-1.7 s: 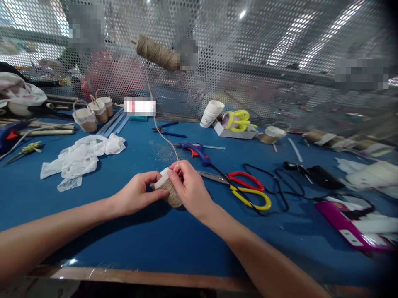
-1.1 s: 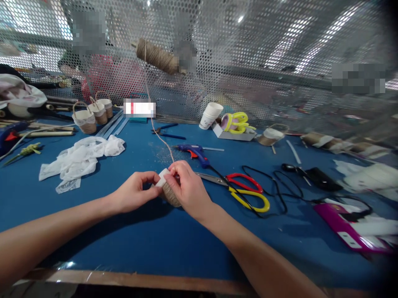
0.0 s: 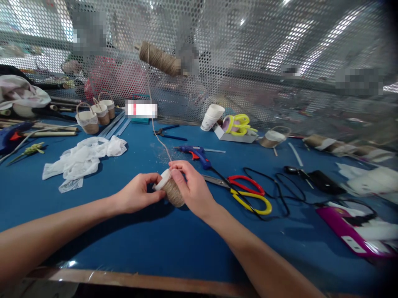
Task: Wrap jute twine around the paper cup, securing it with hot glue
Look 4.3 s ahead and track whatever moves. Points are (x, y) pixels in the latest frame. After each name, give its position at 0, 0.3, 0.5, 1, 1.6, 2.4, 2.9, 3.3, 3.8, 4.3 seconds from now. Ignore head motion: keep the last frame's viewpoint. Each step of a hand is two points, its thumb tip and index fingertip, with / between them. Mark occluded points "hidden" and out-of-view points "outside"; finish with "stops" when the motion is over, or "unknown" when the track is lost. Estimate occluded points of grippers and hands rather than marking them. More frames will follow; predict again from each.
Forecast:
blue hot glue gun: (198, 153) (198, 153) (196, 151) (209, 143) (214, 166) (201, 185) (200, 189) (204, 186) (202, 187) (205, 184)
left hand: (164, 193)/(162, 194) (166, 195)/(162, 196) (164, 195)/(163, 196) (159, 189)/(158, 188) (161, 185)/(159, 187) (160, 183)/(160, 184) (160, 184)/(163, 182) (161, 183)/(165, 178) (160, 184)/(167, 174) (159, 186)/(165, 172)
right hand: (173, 170)/(170, 172) (181, 159)/(175, 158) (192, 155)/(193, 151) (203, 157)/(203, 153) (202, 180)/(196, 178) (190, 193)/(190, 194) (191, 195)/(188, 196) (197, 199)/(190, 198) (196, 198)/(191, 197) (196, 198)/(193, 197)

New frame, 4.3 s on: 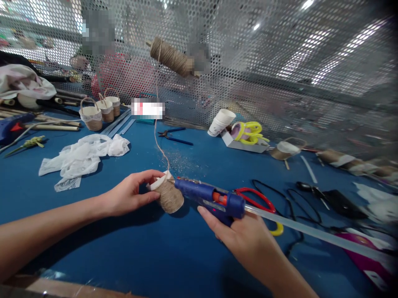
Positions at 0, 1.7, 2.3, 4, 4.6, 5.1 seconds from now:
blue hot glue gun: (213, 199) (214, 197) (214, 194) (212, 199) (205, 206) (213, 193)
right hand: (201, 212)/(197, 209) (201, 204)/(203, 214) (202, 203)/(205, 218) (201, 206)/(200, 213) (195, 211)/(191, 209) (201, 202)/(202, 210)

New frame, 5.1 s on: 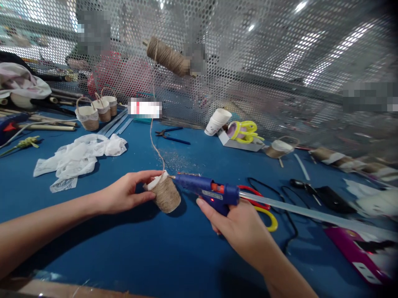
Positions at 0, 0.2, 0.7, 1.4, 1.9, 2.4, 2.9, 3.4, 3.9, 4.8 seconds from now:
twine-wrapped paper cup: (165, 193) (165, 193) (165, 193) (165, 193) (164, 192) (165, 193) (168, 197) (173, 201) (175, 204) (169, 204)
blue hot glue gun: (210, 190) (209, 189) (210, 193) (214, 182) (205, 156) (202, 163) stops
jute twine strand: (152, 125) (152, 125) (152, 125) (152, 125) (152, 125) (148, 126) (165, 124) (167, 124) (164, 123) (160, 123)
left hand: (156, 194)/(165, 175) (156, 193)/(166, 174) (157, 194)/(165, 172) (156, 193)/(165, 172) (157, 195)/(155, 182) (158, 196)/(153, 189) (157, 202)/(157, 201) (159, 206)/(160, 206) (160, 209)/(161, 209) (164, 206)/(159, 205)
right hand: (198, 199)/(199, 208) (197, 196)/(199, 203) (197, 201)/(199, 211) (201, 191)/(205, 205) (203, 157)/(211, 168) (161, 156)/(154, 169) (174, 170)/(178, 174) (176, 172)/(180, 178) (176, 176)/(177, 181) (170, 183)/(173, 189)

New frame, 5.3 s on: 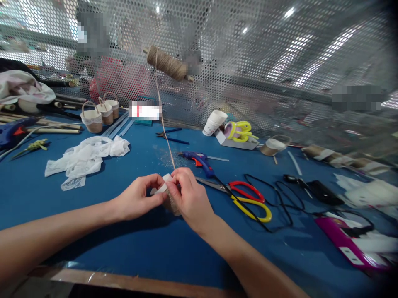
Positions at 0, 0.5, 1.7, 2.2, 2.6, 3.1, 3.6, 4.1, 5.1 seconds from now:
twine-wrapped paper cup: (169, 195) (172, 195) (167, 182) stops
blue hot glue gun: (200, 161) (200, 161) (207, 183) (204, 189) (205, 188) (201, 194) (205, 191) (207, 190) hidden
left hand: (168, 194)/(165, 196) (165, 193)/(161, 195) (159, 181)/(157, 184) stops
right hand: (169, 181)/(172, 187) (177, 171)/(179, 170) (193, 192)/(195, 195) (194, 196)/(191, 196) (198, 194)/(192, 196) (198, 196)/(191, 202) (200, 194)/(193, 201) (199, 195)/(194, 199) unknown

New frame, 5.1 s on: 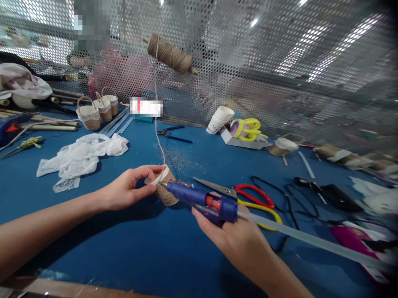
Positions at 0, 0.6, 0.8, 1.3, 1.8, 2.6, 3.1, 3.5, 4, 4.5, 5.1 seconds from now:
blue hot glue gun: hidden (212, 191) (213, 196) (214, 193) (213, 195) (206, 203) (212, 187) (207, 203) (213, 185) (206, 152) (203, 159)

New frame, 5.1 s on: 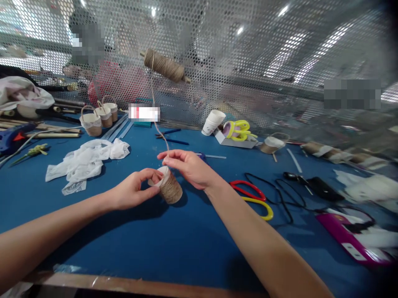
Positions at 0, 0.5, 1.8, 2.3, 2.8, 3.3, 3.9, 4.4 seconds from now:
twine-wrapped paper cup: (169, 186) (172, 189) (172, 195) (168, 199) (178, 199) (186, 214) (171, 184) (167, 184)
blue hot glue gun: (201, 156) (201, 156) (201, 156) (201, 156) (199, 158) (197, 156) (206, 179) (200, 192)
jute twine strand: (156, 127) (169, 126) (167, 120) (163, 120) (154, 127) stops
left hand: (160, 188)/(155, 190) (161, 188)/(162, 190) (168, 199)/(166, 195) (166, 194)/(161, 199) (167, 203)/(161, 211) (168, 224)/(168, 232) (161, 185)/(158, 191) (160, 184)/(158, 189)
right hand: (163, 160)/(163, 164) (177, 165)/(179, 169) (173, 176)/(174, 180) (168, 184)/(170, 188) (197, 162)/(198, 158) (197, 160)/(199, 157) (195, 189)/(197, 194) (199, 194)/(194, 200)

